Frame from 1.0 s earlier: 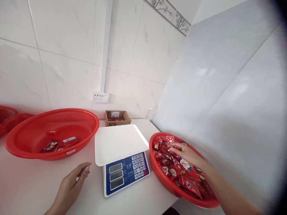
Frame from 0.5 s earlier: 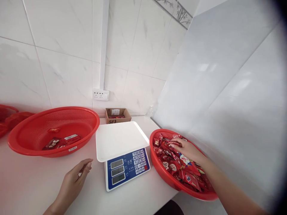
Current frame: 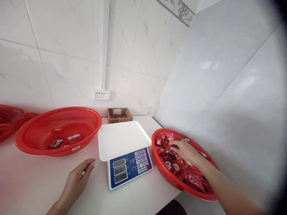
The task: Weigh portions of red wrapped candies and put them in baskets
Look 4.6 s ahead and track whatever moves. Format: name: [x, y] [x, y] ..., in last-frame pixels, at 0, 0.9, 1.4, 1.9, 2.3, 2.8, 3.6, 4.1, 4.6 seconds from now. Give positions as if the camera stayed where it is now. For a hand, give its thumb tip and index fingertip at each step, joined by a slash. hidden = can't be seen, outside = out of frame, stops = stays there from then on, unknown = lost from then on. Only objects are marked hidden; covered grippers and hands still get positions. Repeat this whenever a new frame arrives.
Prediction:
red candy with white dots: hidden [133, 129] [134, 139] [130, 139] [128, 140] stops
large red packet with white cartoon print: [187, 159] [187, 159] [187, 159] [187, 159] [187, 159] [187, 159] [187, 159] [183, 146] [165, 143]
right hand: [172, 147]/[168, 145] [131, 130]/[132, 135] [133, 129]/[132, 130] [121, 149]/[120, 136] [133, 138]/[131, 130] [162, 152]/[160, 154] [181, 140]/[178, 136] [189, 141]/[187, 137] [183, 158]/[178, 150]

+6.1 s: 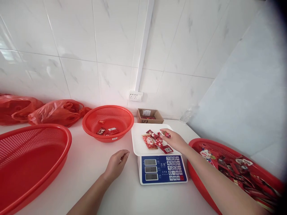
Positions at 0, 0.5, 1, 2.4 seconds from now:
narrow red wrapped candy: [166, 134] [152, 134] stops
right hand: [161, 135]/[159, 131] [166, 149]/[162, 142] [175, 150]/[171, 145] [237, 179]/[226, 175]

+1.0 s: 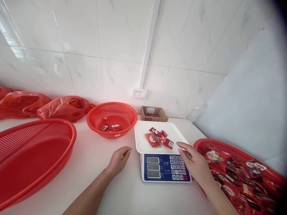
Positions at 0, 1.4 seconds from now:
right hand: [179, 149]/[176, 144] [247, 183]/[235, 178]

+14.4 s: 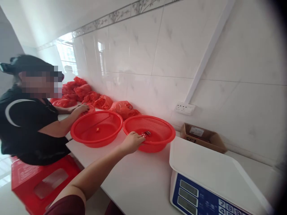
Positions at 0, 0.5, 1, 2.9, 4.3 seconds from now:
left hand: [143, 143]/[143, 144] [139, 142]/[142, 139] [162, 158]/[166, 155] [166, 172]/[166, 171] [164, 167]/[167, 170]

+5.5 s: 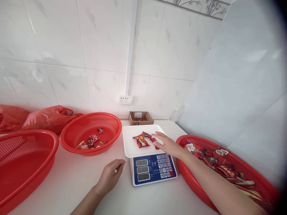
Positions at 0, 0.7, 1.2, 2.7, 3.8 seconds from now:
handful of red, white and yellow candies: hidden hidden hidden [201, 155] [147, 142]
left hand: [122, 165]/[126, 165] [126, 152]/[127, 146] unknown
right hand: [154, 142]/[152, 134] [205, 163]/[200, 154] unknown

